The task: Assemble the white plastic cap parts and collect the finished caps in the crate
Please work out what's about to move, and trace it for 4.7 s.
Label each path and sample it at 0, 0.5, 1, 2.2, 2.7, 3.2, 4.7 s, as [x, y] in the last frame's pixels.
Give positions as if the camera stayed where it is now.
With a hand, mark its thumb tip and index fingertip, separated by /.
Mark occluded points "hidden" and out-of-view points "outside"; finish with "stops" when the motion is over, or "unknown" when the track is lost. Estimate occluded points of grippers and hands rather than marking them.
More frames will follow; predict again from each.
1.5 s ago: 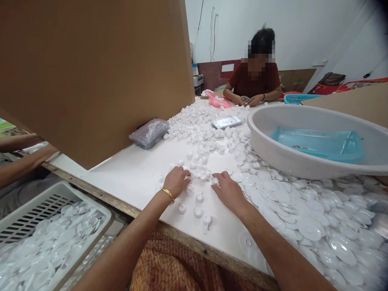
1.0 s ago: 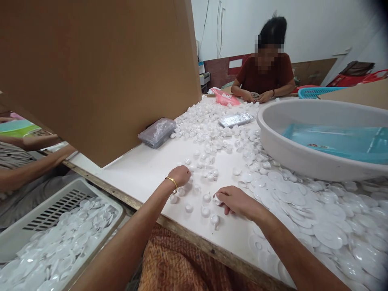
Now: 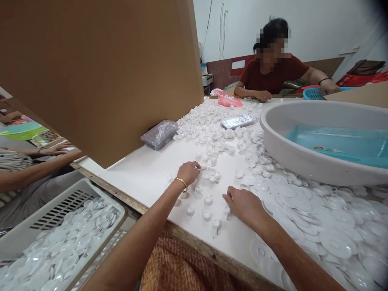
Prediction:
left hand: [197, 172]/[199, 170] [194, 169]/[196, 165] [175, 171]/[178, 169] [173, 170]/[173, 167] [181, 167]/[179, 164] [189, 170]/[190, 166] [203, 168]/[202, 171]

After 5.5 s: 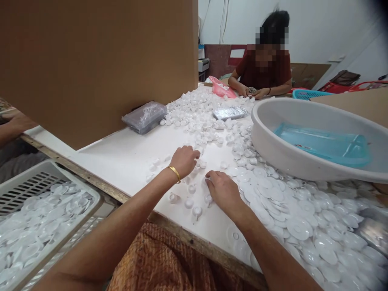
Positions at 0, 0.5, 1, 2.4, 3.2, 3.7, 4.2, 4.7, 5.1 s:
left hand: [196, 161]/[199, 160] [206, 162]/[206, 164] [198, 160]/[202, 161] [193, 158]/[194, 155] [174, 150]/[180, 148] [190, 150]/[197, 143] [183, 151]/[183, 149] [188, 144]/[190, 140] [188, 147]/[187, 143]
right hand: [209, 180]/[207, 178] [213, 176]/[210, 166] [218, 176]/[216, 166] [213, 178]/[212, 172] [216, 178]/[214, 172] [214, 180]/[212, 174] [214, 182]/[212, 176] [214, 181]/[211, 172] [220, 175]/[218, 165]

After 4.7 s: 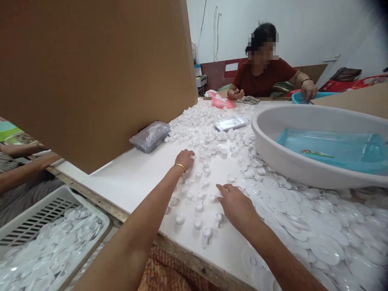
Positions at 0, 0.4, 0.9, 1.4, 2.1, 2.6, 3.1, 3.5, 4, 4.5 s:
small white plastic cap: [198, 224] [198, 224] [198, 224] [198, 224] [198, 224] [198, 224] [198, 224] [198, 224] [198, 224] [193, 213]
left hand: [192, 159]/[194, 154] [192, 161]/[191, 157] [210, 165]/[210, 161] [203, 162]/[201, 158] [222, 170]/[222, 163] [228, 169]/[225, 169] [219, 165]/[217, 166] [161, 181]/[161, 174] [164, 226]/[165, 186] [188, 200]/[185, 173]
right hand: [222, 197]/[218, 187] [228, 190]/[224, 179] [242, 181]/[237, 173] [254, 176]/[249, 175] [239, 194]/[237, 190] [238, 187]/[232, 180] [232, 193]/[228, 185] [229, 191]/[225, 178] [206, 229]/[212, 195] [202, 205]/[208, 179]

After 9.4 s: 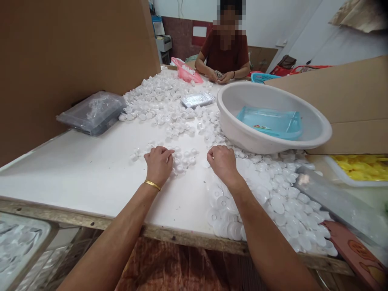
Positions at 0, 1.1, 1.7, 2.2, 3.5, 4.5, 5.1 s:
white plastic disc: [207, 164] [207, 164] [207, 164] [207, 164] [207, 164] [202, 176] [160, 186]
left hand: [170, 155]/[174, 153] [163, 151]/[167, 149] [163, 152]/[167, 148] [192, 157]/[191, 156] [82, 285]/[86, 288] [164, 188]/[165, 181] [158, 186]/[159, 178]
right hand: [211, 153]/[211, 155] [208, 152]/[207, 153] [245, 181]/[244, 184] [281, 224]/[283, 215] [277, 223]/[273, 213] [202, 171]/[200, 172] [165, 189]/[158, 187]

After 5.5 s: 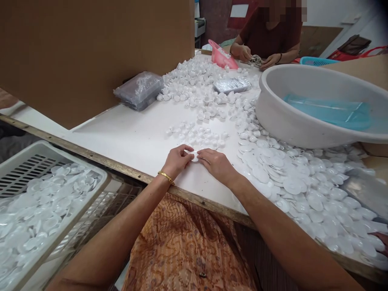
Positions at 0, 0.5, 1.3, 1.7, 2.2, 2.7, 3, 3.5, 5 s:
white plastic disc: [195, 156] [196, 157] hidden hidden [134, 157] stops
white plastic discs: hidden hidden hidden hidden hidden [242, 170] [207, 160] [206, 162] [193, 154]
small white plastic cap: hidden hidden hidden hidden hidden [188, 155] [198, 164] [195, 154] [191, 158]
left hand: [194, 156]/[193, 153] [197, 156]/[195, 153] [191, 166]/[196, 156] [189, 164]/[193, 155] [171, 149]/[171, 143] [192, 157]/[193, 152] [201, 155]/[202, 160] [183, 150]/[187, 149] [192, 154]/[193, 152]
right hand: [200, 160]/[196, 158] [202, 160]/[197, 159] [205, 164]/[197, 157] [197, 169]/[191, 157] [242, 174]/[241, 167] [237, 166]/[238, 168] [207, 155]/[207, 156] [208, 162]/[206, 156] [201, 164]/[194, 158]

